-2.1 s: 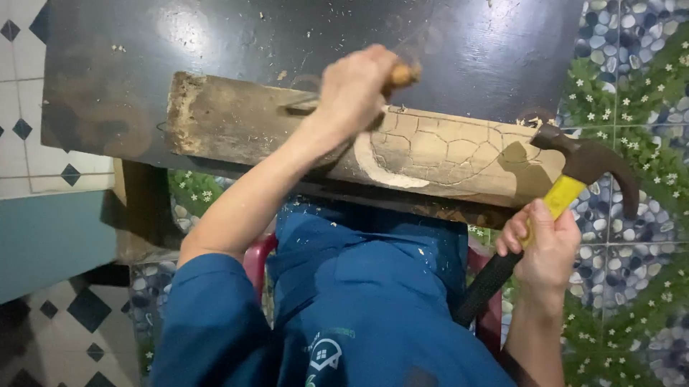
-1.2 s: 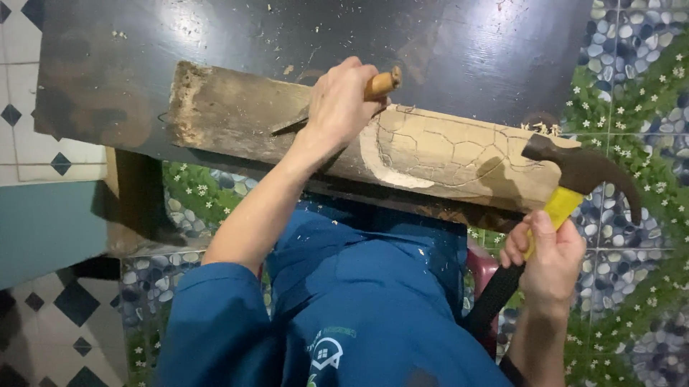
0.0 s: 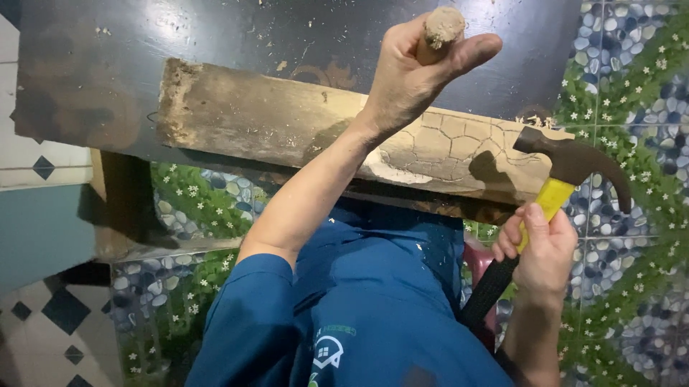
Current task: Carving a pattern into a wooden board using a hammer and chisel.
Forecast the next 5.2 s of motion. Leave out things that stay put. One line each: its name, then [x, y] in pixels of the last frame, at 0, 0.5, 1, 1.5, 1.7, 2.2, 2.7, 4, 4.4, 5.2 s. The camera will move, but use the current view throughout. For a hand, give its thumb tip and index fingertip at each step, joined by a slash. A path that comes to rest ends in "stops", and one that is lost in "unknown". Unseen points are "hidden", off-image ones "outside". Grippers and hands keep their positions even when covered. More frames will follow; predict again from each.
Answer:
claw hammer with yellow and black handle: [540, 215] [540, 215] [540, 212] [606, 109] [674, 104] [648, 126] [609, 131] [616, 108] [651, 117] [633, 137]
wooden-handled chisel: [422, 62] [420, 59] [441, 67] [449, 67] [453, 64] [414, 49] [420, 60] [454, 60] [454, 52] [423, 45]
left hand: [488, 56]/[459, 66] [487, 45]/[448, 60] [507, 64]/[482, 69] [516, 62]/[487, 75] [516, 58]/[513, 54] [483, 30]/[465, 36] [487, 52]/[462, 72] [520, 68]/[477, 70] [521, 52]/[480, 59] [481, 42]/outside
right hand: [531, 206]/[521, 214] [531, 204]/[520, 213] [530, 201]/[521, 211] [574, 100]/[571, 127] [639, 90]/[611, 137] [606, 120]/[596, 154] [574, 132]/[568, 157] [590, 97]/[578, 122] [629, 118]/[640, 99] [610, 120]/[598, 153]

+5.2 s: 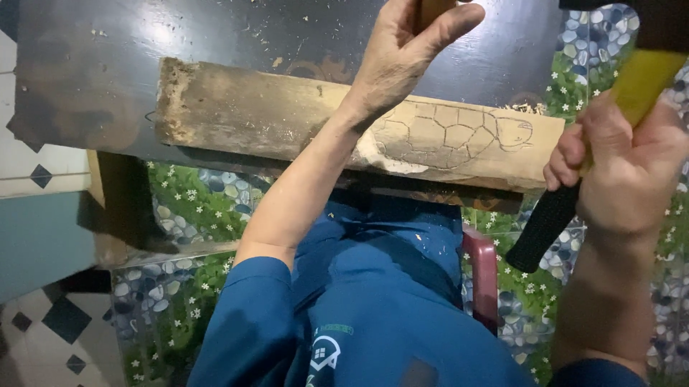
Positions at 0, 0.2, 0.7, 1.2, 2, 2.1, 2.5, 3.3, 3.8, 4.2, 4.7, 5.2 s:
claw hammer with yellow and black handle: [619, 113] [614, 113] [611, 113] [633, 97] [583, 30] [599, 34] [604, 87] [588, 120] [585, 119] [576, 107] [615, 38] [645, 107]
wooden-handled chisel: [415, 32] [414, 33] [412, 35] [430, 44] [423, 30] [421, 22] [384, 19] [390, 23] [387, 24] [394, 25] [415, 27] [456, 87]
left hand: [469, 27]/outside [464, 22]/outside [458, 24]/outside [470, 46]/outside [468, 23]/[465, 5] [463, 14]/outside outside outside/[406, 18] outside/[406, 14] [433, 9]/outside [459, 15]/outside unknown
right hand: [596, 97]/[586, 130] [590, 96]/[584, 125] [588, 95]/[582, 114] [614, 86]/[599, 89] [541, 21]/[547, 30] [569, 12]/[561, 38] [577, 63]/[575, 90] [565, 107]/[566, 133] [557, 107]/[563, 133] [557, 99]/[554, 118] [568, 11]/[560, 30] [625, 86]/[615, 106]

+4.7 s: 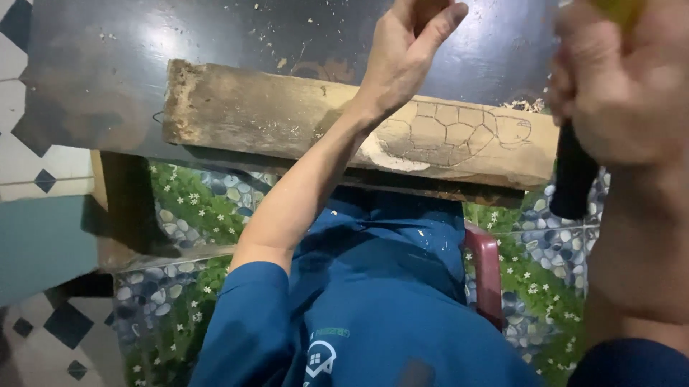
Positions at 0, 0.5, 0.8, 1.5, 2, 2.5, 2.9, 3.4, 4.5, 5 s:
claw hammer with yellow and black handle: [608, 32] [640, 98] [611, 182] [592, 214] [584, 225] [575, 222] [582, 217] [578, 220] [561, 205] [553, 211]
wooden-handled chisel: [418, 28] [458, 85] [478, 114] [475, 128] [473, 124] [479, 121] [476, 117] [480, 122] [464, 123] [348, 86]
right hand: [563, 8]/[556, 27] [619, 79]/[611, 98] [605, 158]/[585, 182] [594, 190]/[577, 204] [588, 207]/[566, 219] [577, 204]/[555, 217] [584, 196]/[564, 209] [581, 202]/[564, 214] [563, 187]/[552, 200] [557, 190]/[545, 203]

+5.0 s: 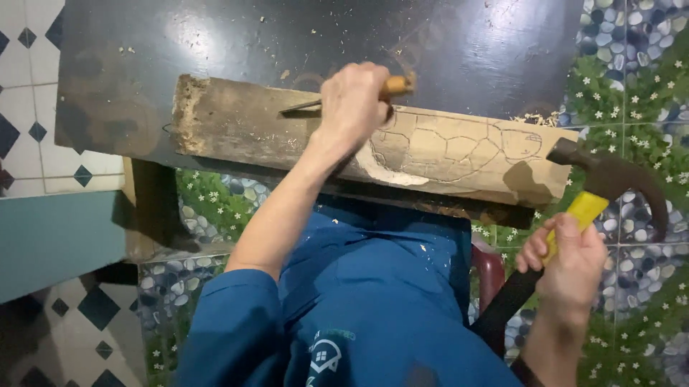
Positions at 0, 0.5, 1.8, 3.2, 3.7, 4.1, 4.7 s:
claw hammer with yellow and black handle: [562, 234] [560, 235] [615, 240] [596, 215] [621, 214] [618, 200] [613, 197]
wooden-handled chisel: [350, 97] [348, 102] [493, 123] [496, 118] [501, 109] [499, 104] [494, 106]
left hand: [373, 94]/[378, 93] [376, 96]/[384, 82] [543, 111]/[535, 116] [554, 122]/[538, 110] [564, 123]/[550, 102] [558, 117]/[542, 95] [550, 110]/[536, 101]
right hand: [567, 213]/[553, 226] [560, 214]/[546, 226] [629, 216]/[603, 228] [600, 194]/[577, 213] [629, 195]/[602, 212] [626, 169]/[598, 188] [610, 177]/[590, 190]

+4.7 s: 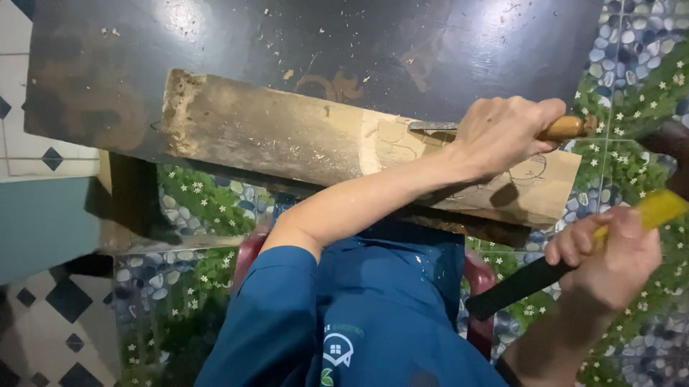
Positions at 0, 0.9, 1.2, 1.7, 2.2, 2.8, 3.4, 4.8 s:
claw hammer with yellow and black handle: [616, 233] [603, 242] [596, 238] [593, 227] [578, 248] [553, 247] [590, 252] [614, 238]
wooden-handled chisel: [503, 127] [506, 134] [504, 129] [498, 127] [415, 100] [377, 85] [509, 131] [511, 128]
left hand: [558, 137]/[545, 127] [558, 146]/[547, 134] [558, 141]/[549, 127] [553, 131]/[536, 128] [489, 110]/[492, 106] [419, 79]/[428, 68] [568, 139]/[552, 135] [564, 131]/[554, 133]
right hand: [615, 213]/[594, 223] [607, 220]/[583, 233] [603, 214]/[584, 232] [597, 204]/[579, 219] [583, 228]/[566, 241] [553, 228]/[544, 238] [592, 231]/[575, 241] [620, 218]/[600, 238]

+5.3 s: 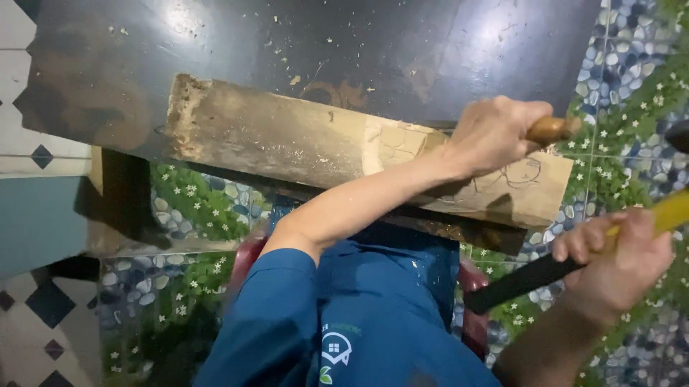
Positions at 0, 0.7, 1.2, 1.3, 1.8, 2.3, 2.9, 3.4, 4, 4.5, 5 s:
claw hammer with yellow and black handle: [624, 234] [605, 245] [651, 259] [618, 250] [592, 235] [614, 240] [605, 234] [608, 238] [579, 237] [565, 253] [542, 244]
wooden-handled chisel: [501, 127] [515, 132] [514, 132] [513, 132] [500, 120] [515, 133] [513, 132] [510, 132] [497, 129] [467, 137] [357, 95]
left hand: [546, 127]/[542, 137] [566, 139]/[558, 137] [560, 133]/[554, 140] [558, 131]/[553, 139] [531, 117]/[534, 128] [566, 139]/[560, 138] [561, 128]/[560, 135] [549, 129]/[544, 143] [533, 134]/[532, 142] [545, 154]/[537, 157] [421, 119]/[402, 103]
right hand: [635, 206]/[615, 221] [605, 222]/[590, 236] [687, 254]/[652, 257] [628, 248]/[618, 251] [589, 211]/[572, 231] [616, 220]/[595, 233] [609, 210]/[588, 232] [613, 216]/[596, 230] [577, 217]/[568, 235] [568, 237]/[552, 247] [544, 226]/[532, 237]

